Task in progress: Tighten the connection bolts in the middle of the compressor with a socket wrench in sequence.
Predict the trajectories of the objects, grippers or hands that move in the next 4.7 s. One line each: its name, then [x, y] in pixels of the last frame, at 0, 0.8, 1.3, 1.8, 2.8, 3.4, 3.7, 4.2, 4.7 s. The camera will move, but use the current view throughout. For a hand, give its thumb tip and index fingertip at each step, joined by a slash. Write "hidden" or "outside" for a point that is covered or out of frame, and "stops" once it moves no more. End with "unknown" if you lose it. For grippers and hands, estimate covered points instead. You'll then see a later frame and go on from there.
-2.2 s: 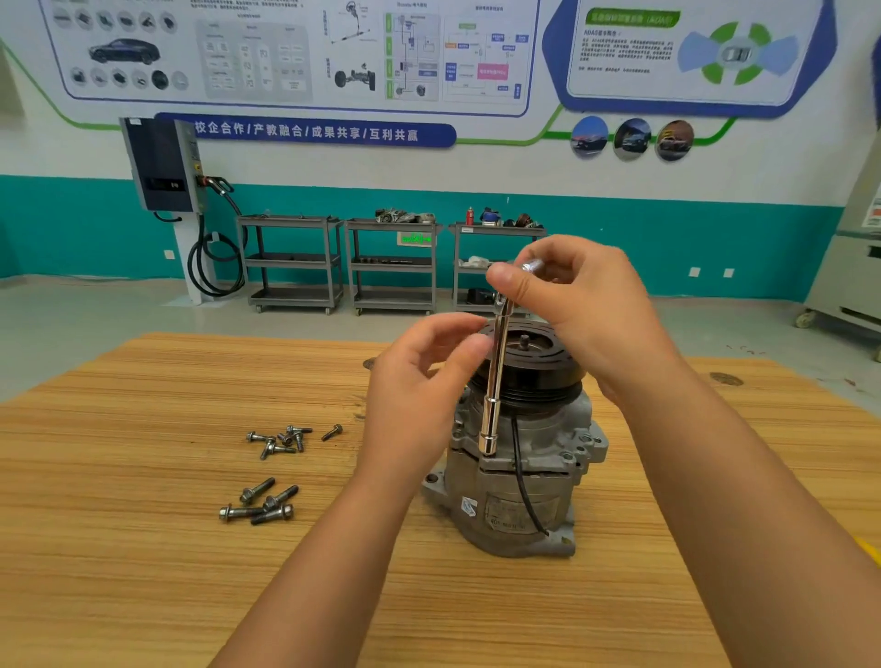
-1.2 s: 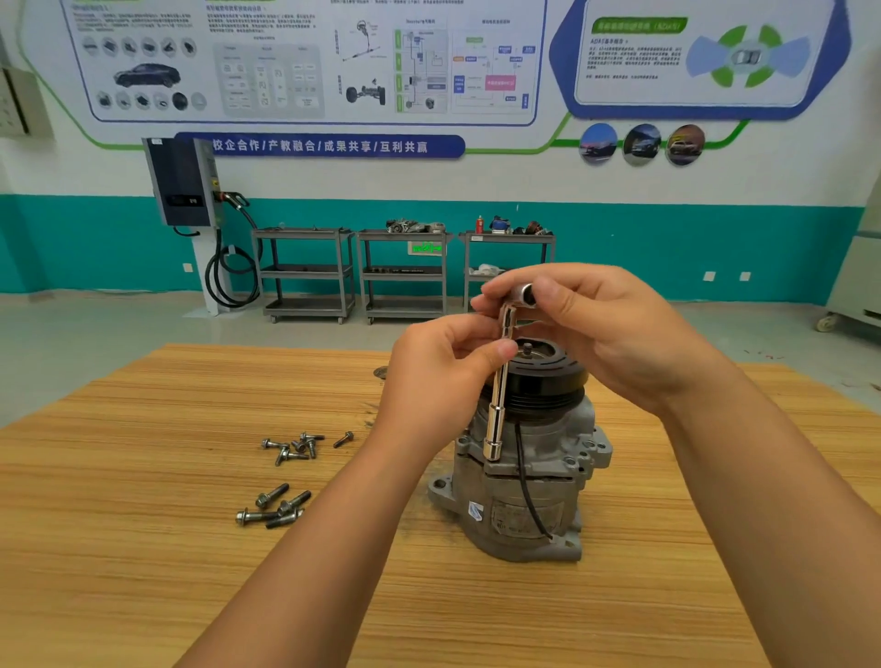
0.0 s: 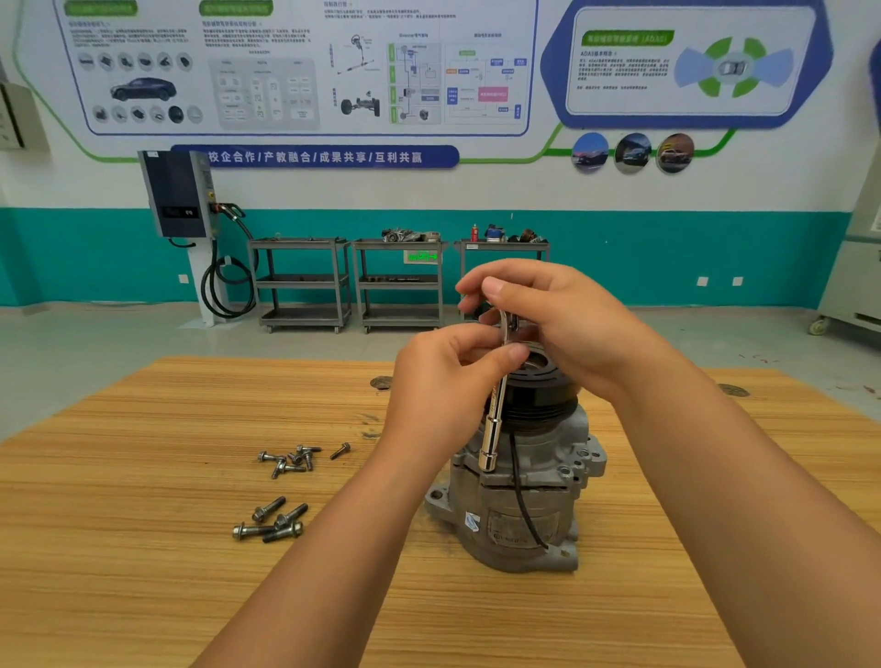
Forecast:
chrome L-shaped socket wrench: [500, 384] [500, 382] [489, 394] [492, 394] [493, 402] [500, 357] [502, 348] [484, 379] [489, 430]
left hand: [525, 344]/[524, 355] [510, 337]/[510, 331] [502, 361]/[506, 359] [502, 361]/[514, 345] [492, 349]/[510, 365] [527, 348]/[516, 342] [516, 337]/[521, 339] [490, 335]/[502, 324] [503, 343]/[525, 345]
right hand: [477, 283]/[453, 291] [524, 305]/[531, 306] [421, 301]/[472, 293] [441, 280]/[433, 306] [440, 307]/[487, 327] [462, 286]/[426, 284] [472, 276]/[456, 293] [503, 293]/[500, 320] [446, 310]/[488, 345]

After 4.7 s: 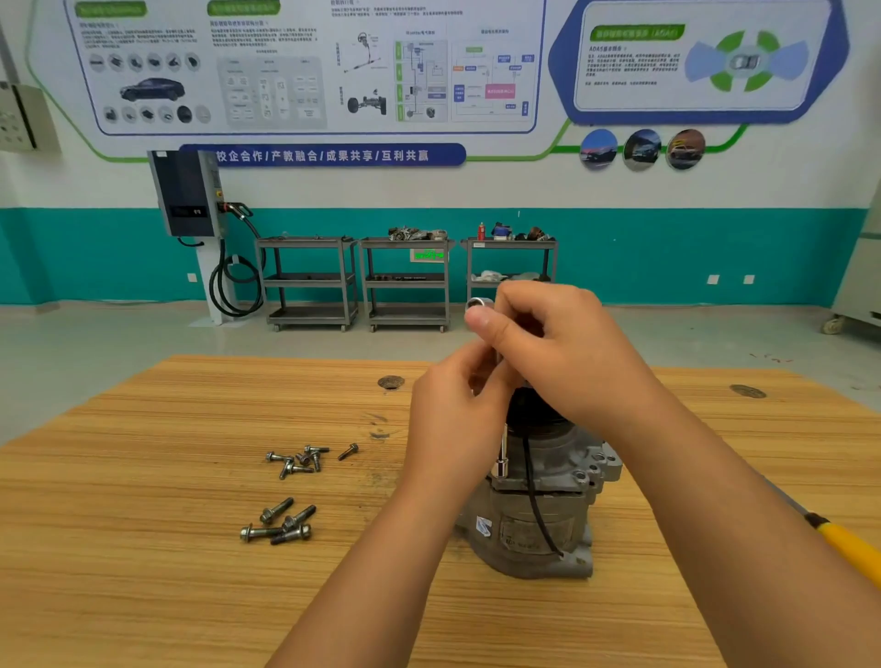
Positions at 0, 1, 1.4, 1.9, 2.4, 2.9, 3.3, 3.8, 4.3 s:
chrome L-shaped socket wrench: [504, 434] [518, 359] [522, 380] [510, 353] [510, 388] [510, 433] [507, 393] [507, 432] [510, 418]
left hand: [517, 343]/[541, 346] [525, 359]/[524, 346] [529, 363]/[534, 353] [543, 330]/[517, 334] [532, 336]/[530, 333] [521, 337]/[532, 344] [524, 338]/[531, 365] [519, 340]/[524, 378] [513, 359]/[532, 377]
right hand: [459, 310]/[503, 347] [482, 287]/[460, 308] [517, 303]/[481, 292] [480, 291]/[480, 293] [507, 308]/[473, 284] [492, 300]/[531, 312] [486, 287]/[468, 305] [448, 313]/[475, 328] [475, 279]/[454, 304]

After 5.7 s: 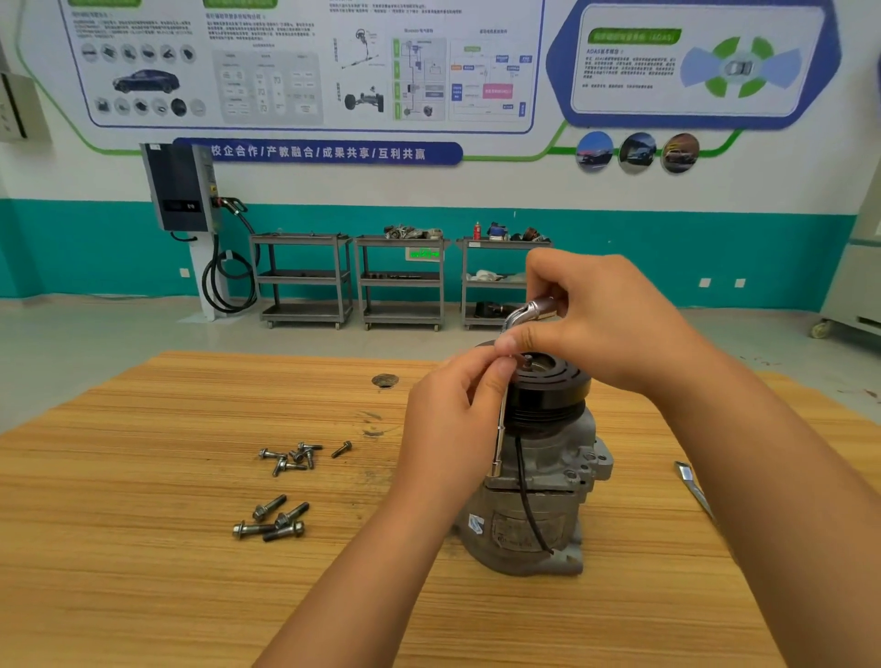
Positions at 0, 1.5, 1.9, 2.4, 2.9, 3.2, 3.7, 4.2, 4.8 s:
chrome L-shaped socket wrench: [504, 399] [633, 395] [613, 516] [572, 500] stops
gray metal compressor with black pulley: [527, 460] [527, 460] [523, 459] [499, 440] [495, 438] [496, 437] stops
left hand: [509, 351]/[535, 344] [509, 465]/[446, 372] [531, 502]/[462, 395] [500, 478]/[444, 384] [340, 428]/[351, 410] [357, 443]/[362, 445] [446, 374]/[439, 367] [533, 430]/[544, 422] [549, 439]/[546, 433]
right hand: [490, 336]/[538, 312] [682, 324]/[645, 364] [602, 427]/[593, 463] [574, 413]/[559, 437] [567, 415]/[558, 440] stops

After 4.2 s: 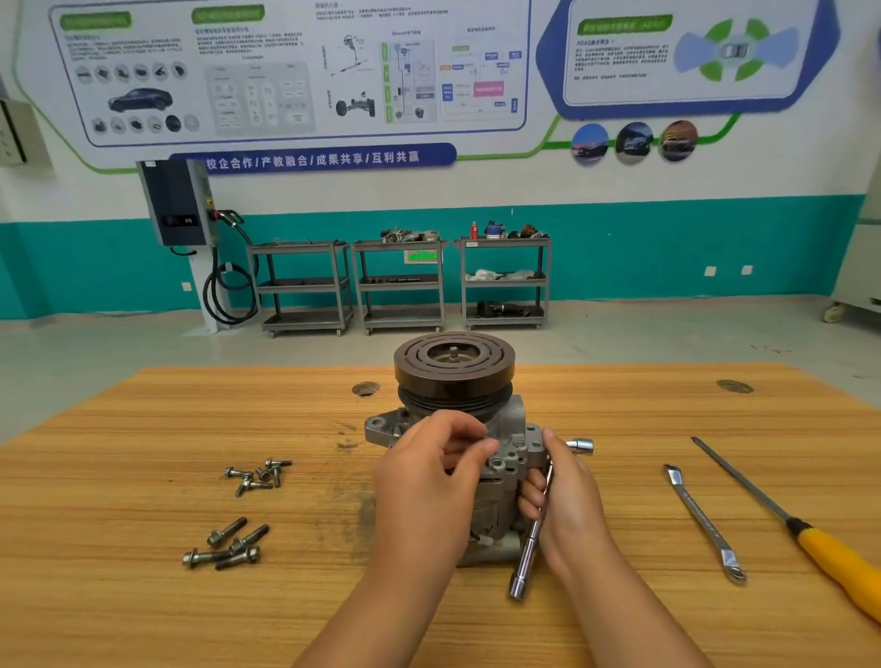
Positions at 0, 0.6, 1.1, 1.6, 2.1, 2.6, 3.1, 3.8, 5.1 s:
chrome L-shaped socket wrench: [541, 512] [538, 514] [601, 417] [516, 375] [506, 368] [492, 371] [500, 368] stops
left hand: [491, 442]/[496, 433] [510, 451]/[506, 444] [510, 451]/[499, 423] [510, 450]/[494, 420] [506, 451]/[497, 419] [465, 322]/[468, 327] [485, 338]/[484, 312] [510, 370]/[503, 319] [514, 389]/[519, 334]
right hand: [539, 427]/[533, 455] [537, 428]/[528, 451] [635, 357]/[613, 374] [508, 287]/[503, 315] [539, 277]/[483, 259] [475, 285]/[453, 290] [487, 310]/[461, 284] [467, 324]/[485, 320] [467, 343]/[484, 338]

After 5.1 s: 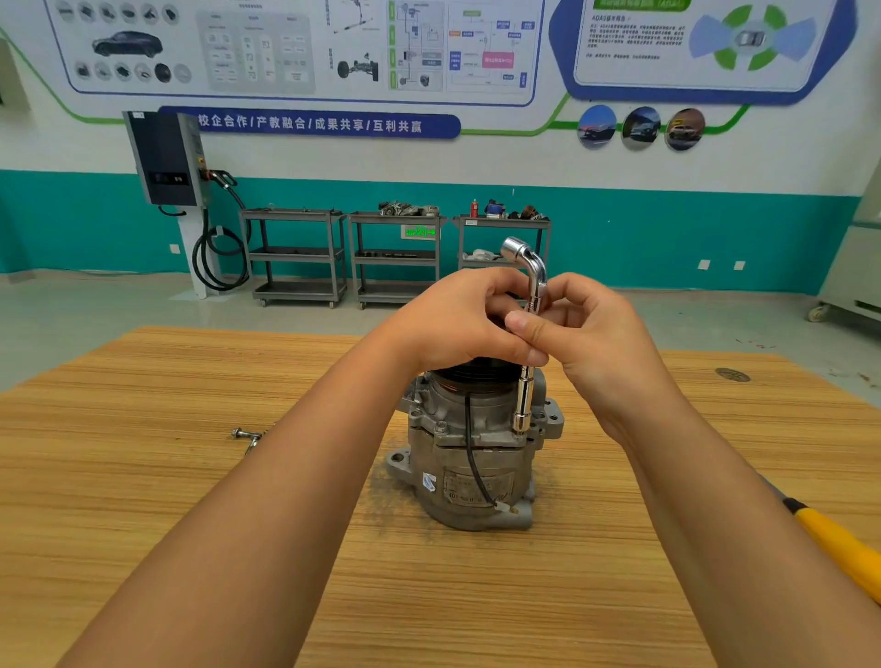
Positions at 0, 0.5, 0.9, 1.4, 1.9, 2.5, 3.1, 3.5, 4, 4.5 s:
left hand: [544, 360]/[552, 306] [526, 350]/[546, 299] [541, 314]/[561, 290] [535, 297]/[544, 301] [549, 299]/[567, 295] [540, 305]/[538, 294] [534, 304]/[547, 305] [554, 305]/[543, 305] [536, 294]/[554, 302] [553, 303]/[538, 315]
right hand: [500, 312]/[518, 307] [533, 302]/[498, 291] [511, 305]/[509, 317] [502, 323]/[506, 306] [506, 335]/[515, 304] [507, 353]/[520, 351] [526, 319]/[508, 313] [513, 320]/[514, 326] [531, 328]/[510, 315] [517, 334]/[510, 327]

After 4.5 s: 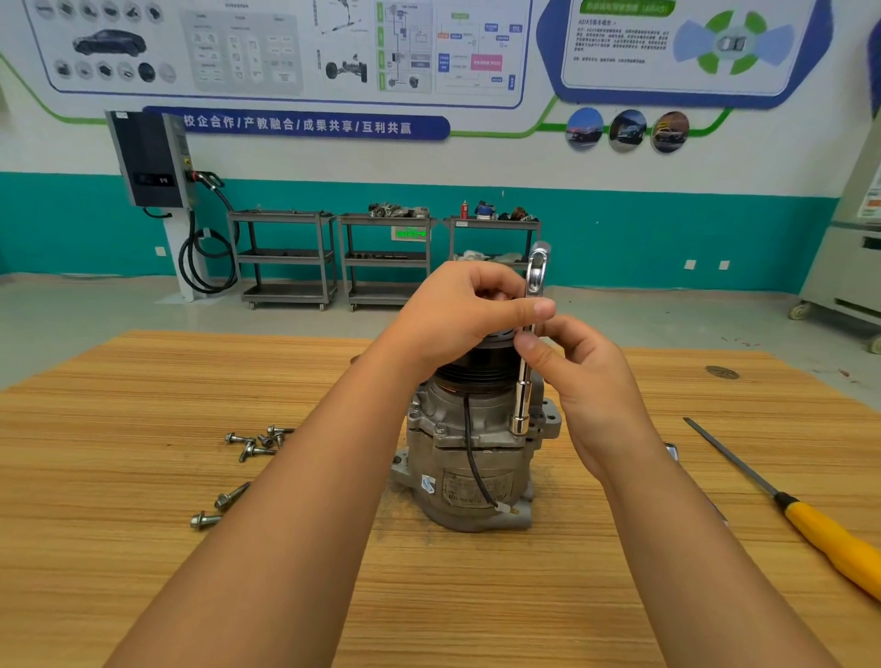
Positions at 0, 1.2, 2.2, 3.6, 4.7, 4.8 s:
chrome L-shaped socket wrench: [527, 342] [528, 340] [525, 342] [529, 347] [532, 370] [532, 369]
left hand: [552, 303]/[536, 315] [551, 297]/[540, 316] [548, 294]/[541, 298] [543, 290]/[556, 302] [605, 257]/[578, 285] [604, 252]/[576, 291]
right hand: [516, 334]/[508, 328] [503, 331]/[512, 338] [497, 334]/[515, 339] [526, 327]/[499, 324] stops

